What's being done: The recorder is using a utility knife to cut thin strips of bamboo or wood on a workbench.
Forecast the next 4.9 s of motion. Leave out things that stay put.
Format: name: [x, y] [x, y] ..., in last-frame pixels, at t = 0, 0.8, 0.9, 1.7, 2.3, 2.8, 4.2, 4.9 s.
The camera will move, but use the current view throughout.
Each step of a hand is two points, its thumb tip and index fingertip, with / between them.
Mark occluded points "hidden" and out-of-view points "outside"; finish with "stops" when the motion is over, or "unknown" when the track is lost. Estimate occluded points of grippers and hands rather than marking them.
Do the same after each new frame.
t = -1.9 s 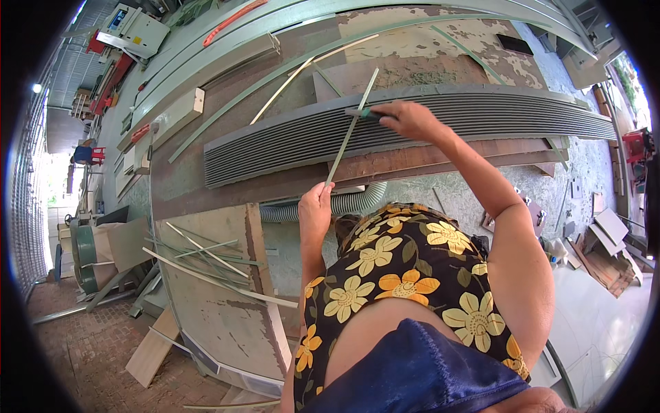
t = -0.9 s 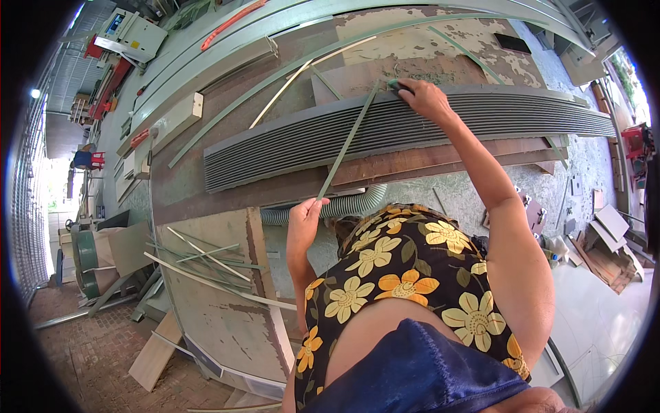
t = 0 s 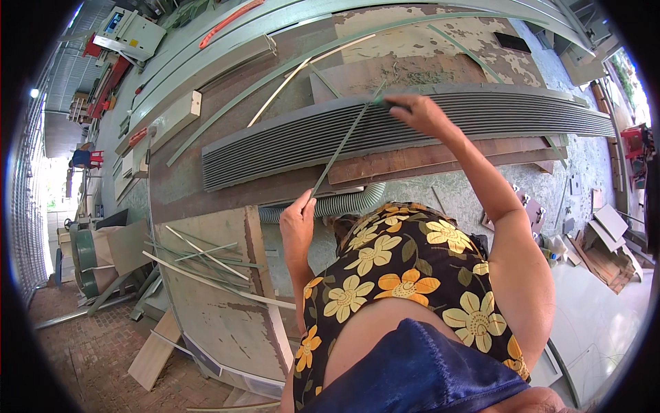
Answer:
utility knife with black and green handle: [386, 102] [420, 75] [421, 76] [421, 77] [422, 77] [413, 81] [367, 125] [386, 91]
thin pale green strip: [276, 91] [276, 91] [276, 91] [280, 88] [245, 54] [362, 103] [353, 133] [368, 113]
left hand: [312, 199]/[308, 190] [219, 254]/[208, 259] [218, 242]/[206, 246] [251, 121]/[246, 122] [214, 115]/[216, 109] [333, 153]/[332, 143] [323, 192]/[336, 193] [355, 183]/[365, 181]
right hand: [395, 106]/[392, 94] [425, 86]/[426, 69] [424, 86]/[425, 69] [422, 89]/[427, 72] [422, 89]/[426, 73] [416, 94]/[419, 76] [379, 136]/[370, 118] [375, 112]/[375, 108]

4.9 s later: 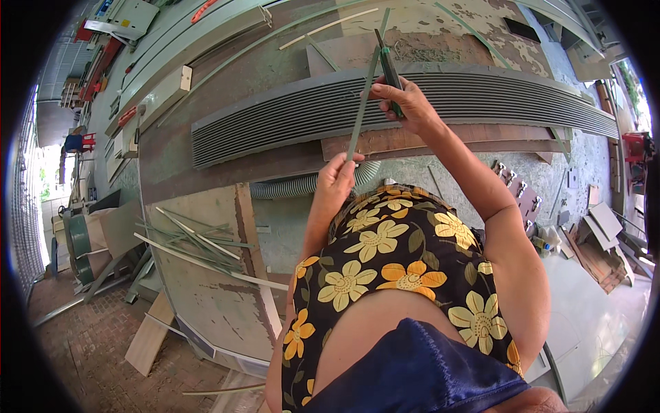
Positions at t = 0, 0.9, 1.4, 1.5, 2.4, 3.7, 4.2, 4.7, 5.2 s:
utility knife with black and green handle: [388, 66] [393, 73] [352, 161] [354, 157] [383, 87] [377, 64] [404, 78] [361, 118] [382, 65]
thin pale green strip: [367, 88] [373, 109] [365, 110] [364, 110] [353, 123] [366, 75] [360, 102] [351, 104] [350, 108]
left hand: [351, 162]/[362, 159] [347, 175]/[351, 163] [329, 171]/[340, 164] [324, 172]/[335, 165] [313, 185]/[328, 176] [361, 173]/[347, 147] [340, 174]/[346, 166] [330, 181]/[331, 158] [327, 183]/[327, 163]
right hand: [375, 87]/[375, 84] [378, 92]/[379, 89] [369, 171]/[351, 149] [371, 167]/[354, 147] [395, 99]/[386, 78] [363, 80]/[364, 82] [398, 95]/[406, 75] [379, 133]/[361, 115] [391, 75]/[382, 61]

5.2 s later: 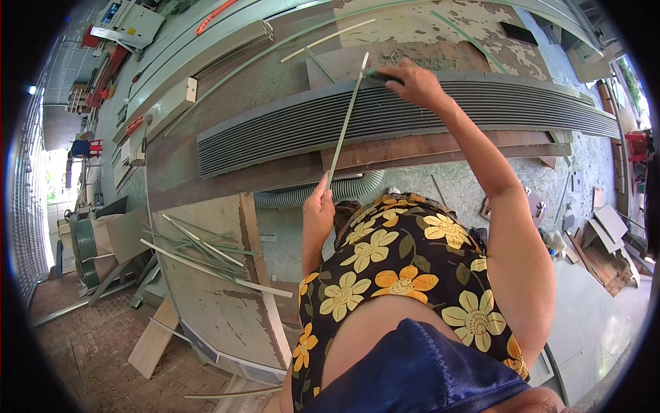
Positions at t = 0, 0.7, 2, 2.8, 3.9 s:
utility knife with black and green handle: [379, 75] [381, 67] [440, 52] [446, 60] [443, 57]
thin pale green strip: [348, 119] [345, 120] [210, 166] hidden hidden
left hand: [327, 191]/[327, 172] [324, 194]/[324, 175] [248, 218]/[239, 208] [261, 121]/[254, 112] [293, 48]/[291, 53]
right hand: [389, 84]/[380, 71] [388, 76]/[378, 64] [442, 61]/[441, 44] [447, 71]/[449, 54] [444, 71]/[449, 51]

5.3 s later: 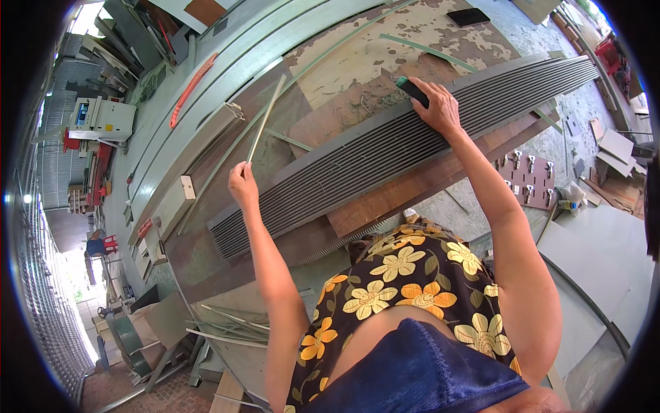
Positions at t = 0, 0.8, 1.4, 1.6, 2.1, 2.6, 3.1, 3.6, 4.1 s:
utility knife with black and green handle: [409, 89] [364, 190] [366, 179] [367, 179] [392, 129] [366, 179] [368, 173] [380, 129] [363, 153]
thin pale green strip: [265, 119] [356, 151] [354, 154] [355, 155] [353, 164] [351, 171] [352, 176] [347, 180] [345, 188]
left hand: [247, 163]/[245, 163] [343, 207]/[337, 201] [344, 208]/[339, 201] [346, 208]/[341, 202] [340, 218]/[335, 212] [341, 224]/[335, 216] [340, 228]/[335, 221] [338, 231]/[332, 226] [334, 241]/[329, 235]
right hand: [415, 102]/[413, 78] [382, 199]/[364, 182] [383, 186]/[366, 171] [385, 185]/[368, 170] [404, 138]/[391, 122] [385, 186]/[370, 169] [384, 180]/[369, 165] [387, 137]/[378, 123] [375, 163]/[364, 146]

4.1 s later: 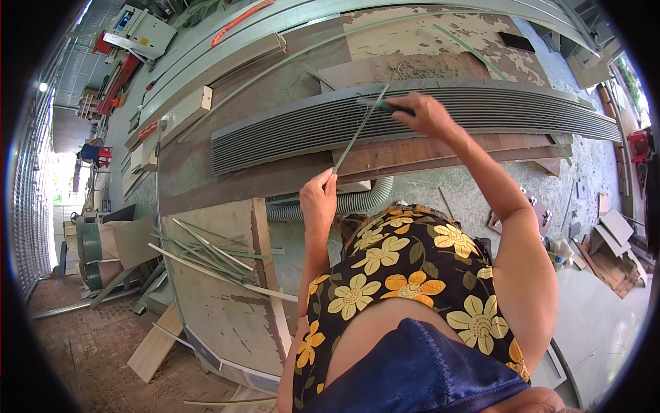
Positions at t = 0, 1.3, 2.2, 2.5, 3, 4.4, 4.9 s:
utility knife with black and green handle: [388, 105] [357, 131] [401, 105] [378, 132] [399, 98] [383, 103] [410, 80]
thin pale green strip: [361, 127] [345, 147] [375, 121] [368, 118] stops
left hand: [333, 175]/[329, 170] [330, 171]/[326, 148] [352, 164]/[353, 169] [348, 162]/[344, 163] [348, 160]/[344, 162] [343, 163]/[339, 164] [342, 162]/[337, 161]
right hand: [396, 117]/[390, 101] [380, 142]/[378, 127] [406, 116]/[407, 100] [390, 147]/[381, 128] [404, 108]/[400, 94] [393, 108]/[388, 95] [410, 86]/[409, 76]

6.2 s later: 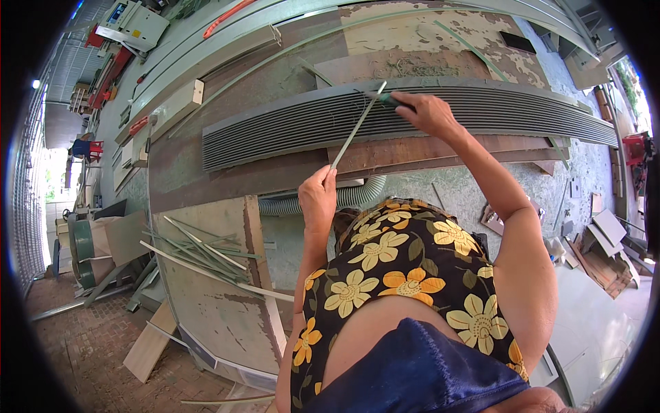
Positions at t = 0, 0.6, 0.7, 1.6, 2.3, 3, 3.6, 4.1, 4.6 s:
utility knife with black and green handle: [390, 100] [416, 85] [405, 89] [364, 146] [445, 75] [440, 78] [438, 81] [442, 81] [437, 80]
thin pale green strip: [358, 126] [364, 126] [360, 125] [361, 125] [188, 214] hidden hidden hidden hidden
left hand: [333, 170]/[329, 169] [339, 171]/[336, 177] [339, 170]/[336, 175] [337, 171]/[348, 181] [214, 242]/[220, 236] [267, 183]/[250, 177] [330, 169]/[321, 154] [332, 163]/[325, 151] [291, 108]/[287, 102]
right hand: [402, 104]/[400, 89] [415, 91]/[416, 78] [408, 99]/[407, 83] [380, 154]/[367, 136] [445, 83]/[448, 69] [439, 89]/[446, 71] [437, 93]/[445, 76] stops

